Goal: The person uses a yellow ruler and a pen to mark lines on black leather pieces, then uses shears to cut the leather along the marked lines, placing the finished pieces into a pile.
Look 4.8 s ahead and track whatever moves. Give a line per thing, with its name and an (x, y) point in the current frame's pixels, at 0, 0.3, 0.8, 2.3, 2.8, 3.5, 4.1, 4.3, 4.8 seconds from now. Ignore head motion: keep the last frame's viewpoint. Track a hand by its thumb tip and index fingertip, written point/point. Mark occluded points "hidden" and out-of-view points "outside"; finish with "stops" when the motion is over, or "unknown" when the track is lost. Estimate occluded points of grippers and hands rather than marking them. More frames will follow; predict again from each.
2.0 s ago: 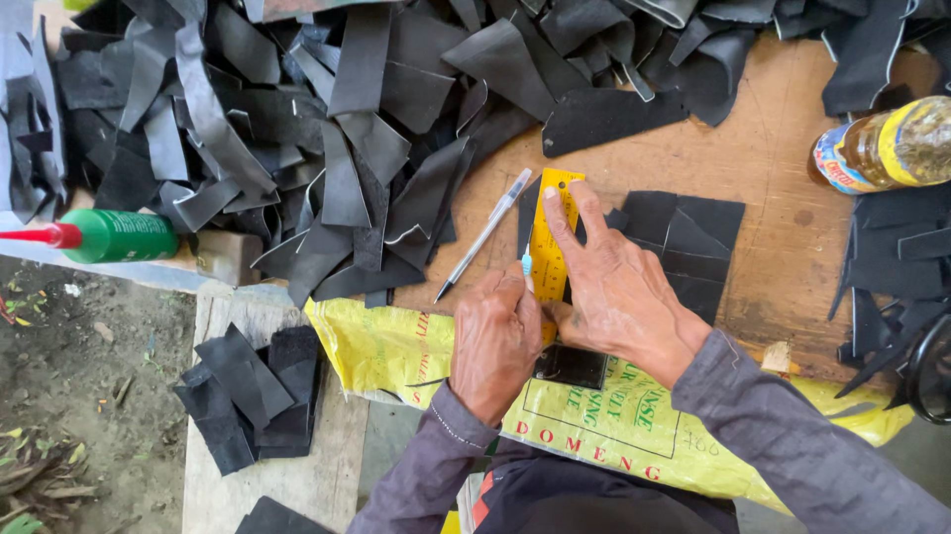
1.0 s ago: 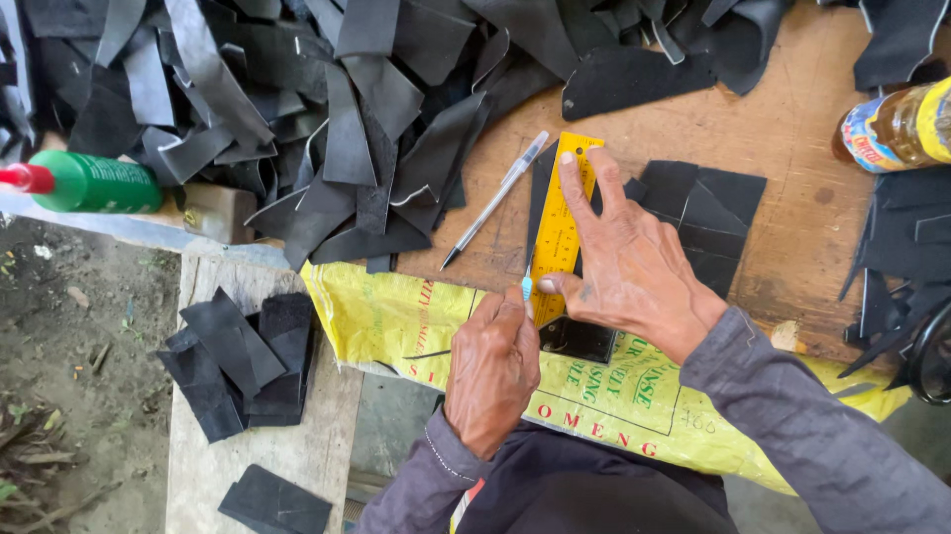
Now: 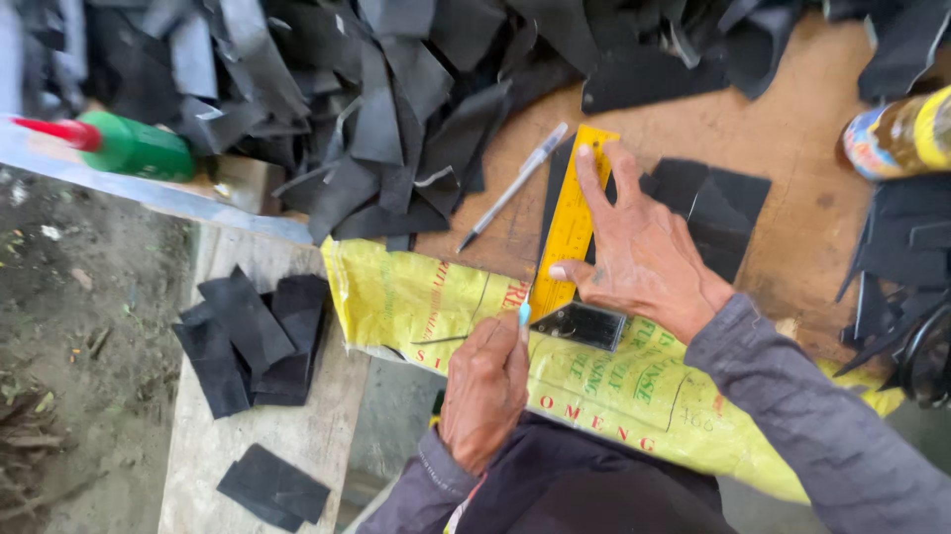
yellow try square ruler: (568, 234) (555, 235) (477, 156) (590, 111) stops
light blue utility knife: (523, 319) (495, 320) (397, 262) (534, 143) stops
black-handled shears: (927, 356) (927, 356) (927, 356) outside outside (701, 425) (701, 422) (700, 419) (714, 417)
large notched black leather piece: (556, 185) (584, 235) (587, 210) (681, 202) (656, 178) (665, 189) (665, 189) (671, 191) (693, 259)
left hand: (519, 341)/(519, 316) (529, 321)/(500, 305) (450, 270)/(408, 247) (692, 297)/(694, 239) (680, 283)/(677, 217) (696, 296)/(692, 228) (698, 297)/(694, 226) (698, 287)/(698, 228) (711, 351)/(716, 274)
right hand: (557, 279)/(585, 155) (556, 275)/(590, 157) (596, 235)/(627, 121) (943, 353)/outside (927, 485)/(941, 427) (640, 428)/(662, 426) (651, 413)/(658, 431) (646, 410)/(657, 433) (671, 408)/(673, 416)

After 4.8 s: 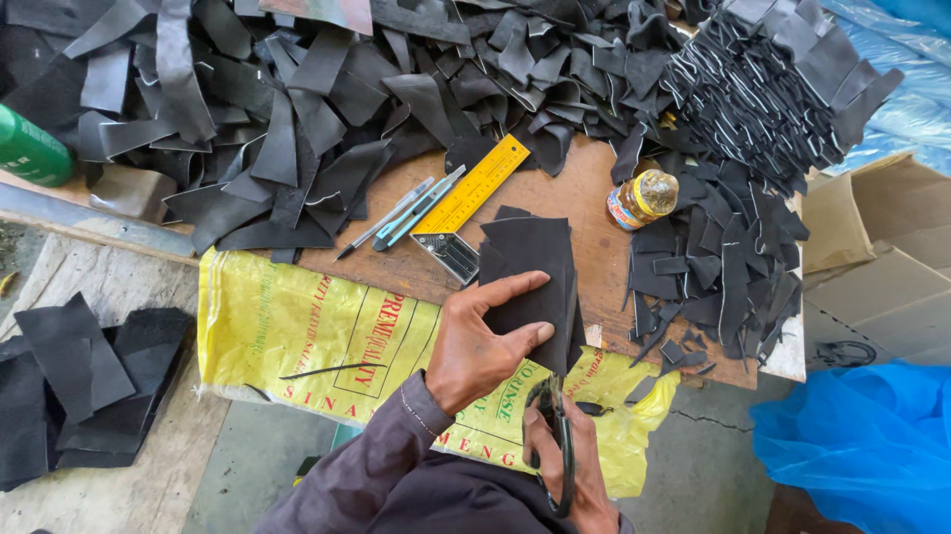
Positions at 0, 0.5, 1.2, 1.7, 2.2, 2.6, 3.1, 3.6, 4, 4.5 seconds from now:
yellow try square ruler: (467, 197) (467, 197) (467, 197) (467, 197) (467, 197) (467, 197) (472, 204) (676, 258) (718, 322) (712, 308)
light blue utility knife: (419, 209) (419, 209) (419, 209) (419, 209) (419, 209) (419, 209) (419, 209) (419, 209) (438, 210) (428, 206)
clear ballpoint pen: (386, 217) (386, 217) (386, 217) (386, 217) (386, 217) (386, 217) (386, 217) (386, 217) (417, 208) (420, 151)
black-handled shears: (554, 393) (574, 421) (597, 430) (605, 416) (685, 320) (661, 324) stops
large notched black leather piece: (528, 270) (552, 304) (614, 311) (630, 307) (431, 283) (336, 195) (373, 255) (475, 237) stops
left hand: (544, 332)/(541, 280) (565, 355)/(568, 313) (625, 361)/(633, 326) (640, 353)/(650, 322) (443, 305)/(441, 285) (376, 234)/(349, 192) (368, 267)/(366, 260) (451, 254)/(448, 240) (417, 242)/(404, 223) (400, 246)/(396, 240)
right hand: (531, 414)/(533, 424) (547, 417)/(547, 424) (581, 408)/(579, 416) (594, 389)/(586, 399) (656, 341)/(706, 346) (656, 346)/(671, 326) (457, 284)/(474, 253) (638, 366)/(676, 339) (689, 387)/(705, 372) (657, 352)/(678, 345)

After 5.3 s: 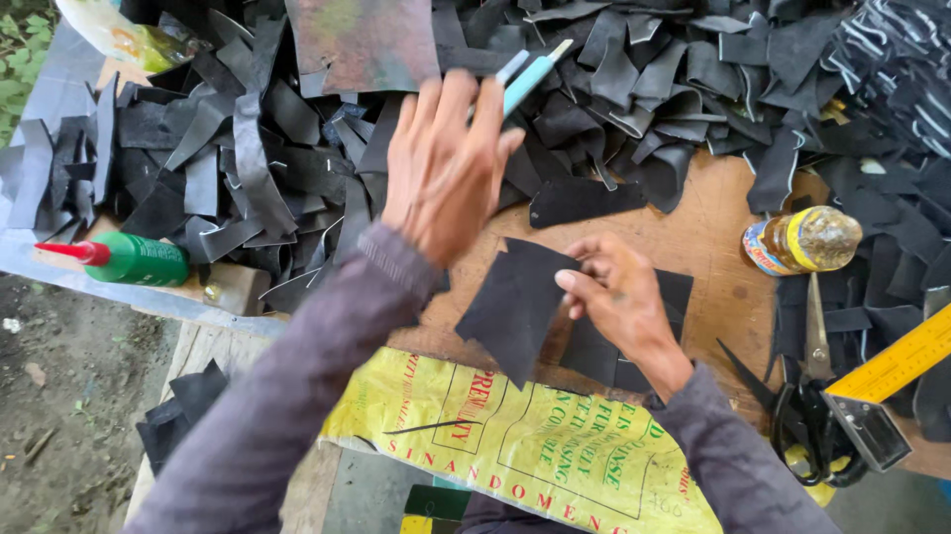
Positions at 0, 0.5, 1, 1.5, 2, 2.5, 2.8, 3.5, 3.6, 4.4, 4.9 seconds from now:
light blue utility knife: (523, 85) (528, 122) stops
clear ballpoint pen: (498, 79) (501, 134) stops
large notched black leather piece: (516, 304) (493, 303) stops
left hand: (505, 151)/(484, 107) (471, 329)/(446, 313) (467, 312)/(452, 298) (460, 311)/(451, 297) (455, 320)/(450, 295) (452, 319)/(451, 295) (451, 316)/(449, 293) (465, 306)/(465, 290) (460, 314)/(460, 299) (460, 329)/(457, 303) (452, 310)/(453, 291)
right hand: (560, 274)/(568, 255) (528, 278)/(529, 259) (537, 279)/(536, 264) (538, 284)/(535, 268) (540, 292)/(533, 268) (540, 294)/(535, 269) (538, 293)/(536, 267) (532, 301)/(534, 270) stops

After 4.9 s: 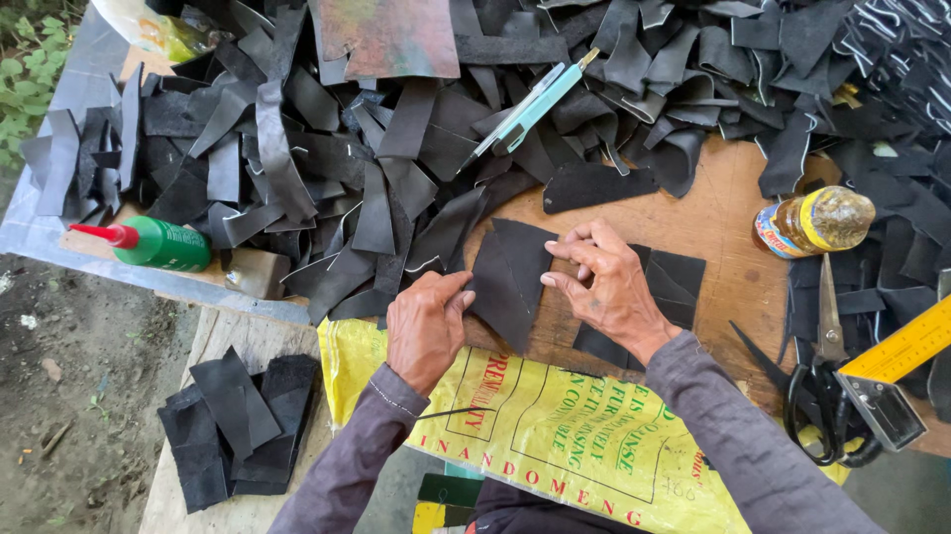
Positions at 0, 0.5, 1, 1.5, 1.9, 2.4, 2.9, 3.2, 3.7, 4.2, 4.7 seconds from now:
large notched black leather piece: (508, 280) (510, 284) (511, 285) (522, 279) (520, 278) (529, 263) (525, 276) stops
tapered black leather strip: (600, 343) (600, 343) (600, 343) (600, 343) (600, 343) (625, 293) (617, 300) (612, 301) (601, 299) (571, 295) (568, 292)
rectangular black leather patchwork strip: (673, 291) (673, 291) (673, 291) (673, 291) (673, 291) (701, 298) (696, 303) (695, 304) (679, 318) stops
left hand: (468, 292)/(468, 274) (475, 292)/(474, 279) (471, 307)/(471, 287) (528, 338)/(540, 278) (519, 331)/(538, 266) (571, 322)/(575, 303) (505, 317)/(538, 255) (523, 312)/(545, 264) (530, 308)/(540, 263) stops
right hand: (547, 284)/(548, 248) (550, 284)/(549, 250) (547, 288)/(548, 253) (554, 319)/(557, 262) (716, 355)/(724, 335) (631, 354)/(646, 285) (631, 348)/(639, 258) (607, 345)/(619, 262) (579, 358)/(609, 281) (551, 354)/(572, 300) (551, 351)/(570, 299)

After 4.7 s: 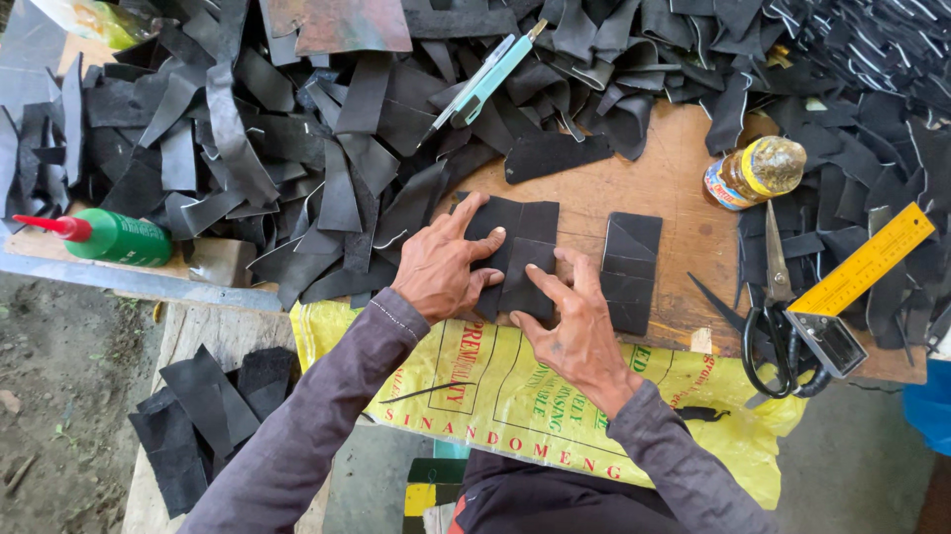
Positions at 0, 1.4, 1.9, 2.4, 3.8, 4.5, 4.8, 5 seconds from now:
yellow try square ruler: (856, 270) (856, 270) (856, 270) (856, 270) (864, 253) (902, 228) (910, 196) (910, 196)
black-handled shears: (777, 297) (777, 297) (777, 297) (777, 297) (777, 297) (777, 297) (801, 276) (807, 272)
large notched black leather piece: (480, 249) (475, 230) (474, 226) (475, 217) (450, 241) stops
tapered black leather strip: (529, 261) (541, 242) (542, 242) (543, 240) (565, 221) stops
rectangular black leather patchwork strip: (629, 273) (610, 261) (590, 257) (595, 270) stops
glue jar with yellow lid: (753, 174) (753, 174) (753, 174) (753, 174) (753, 174) (690, 123) (672, 109) (672, 109)
left hand: (495, 281)/(502, 237) (513, 306)/(550, 244) (513, 305)/(550, 244) (512, 305)/(549, 245) (716, 218)/(742, 117) (714, 163)/(754, 73) (712, 202)/(736, 176) (714, 201)/(756, 162)
right hand: (517, 321)/(531, 268) (586, 327)/(601, 274) (574, 324)/(580, 271) (632, 256)/(626, 218) (837, 332)/(880, 298) (896, 297)/(921, 277) (774, 330)/(807, 298) (769, 325)/(802, 284)

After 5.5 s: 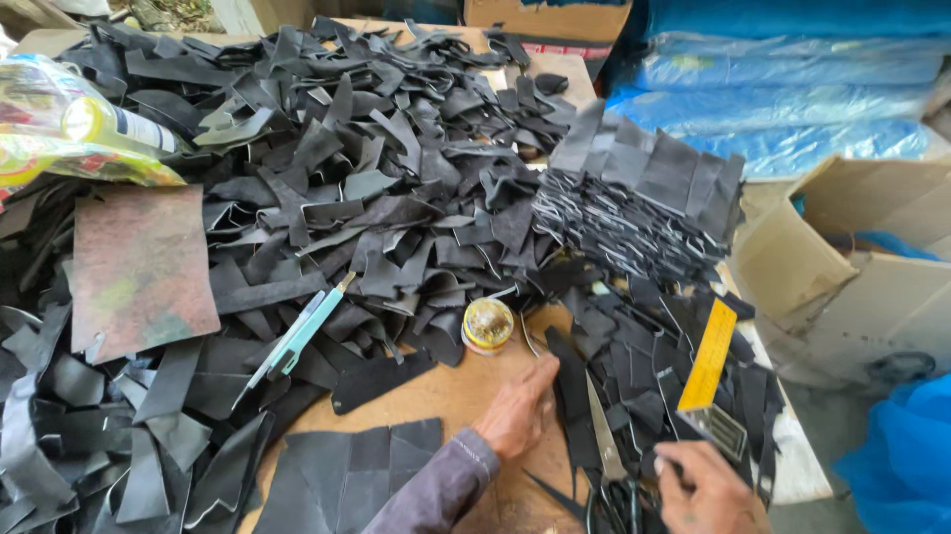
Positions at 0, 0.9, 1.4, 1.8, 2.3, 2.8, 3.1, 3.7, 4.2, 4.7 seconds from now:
wedge-shaped black leather scrap: hidden (504, 233) (532, 199) (541, 216) (532, 397) (508, 444) (501, 476) (507, 497) (516, 490) (483, 491)
narrow triangular black leather scrap: hidden hidden hidden (340, 121) (447, 369) (464, 417) (465, 451) (421, 437) (454, 485) (394, 431)
left hand: (546, 401)/(555, 354) (430, 389)/(448, 370) (327, 132)/(306, 115) (334, 124)/(322, 110) (444, 389)/(444, 354) (463, 461)/(463, 409) (452, 470)/(464, 430) (405, 434)/(405, 409) (442, 469)/(440, 435) (380, 440)/(373, 407)
right hand: (659, 457)/(659, 441) (512, 227)/(513, 203) (537, 230)/(540, 205) (551, 230)/(547, 218) (537, 421)/(538, 400) (510, 476)/(511, 456) (509, 500)/(505, 482) (532, 516)/(537, 493) (546, 508)/(547, 487) (515, 511)/(514, 487)

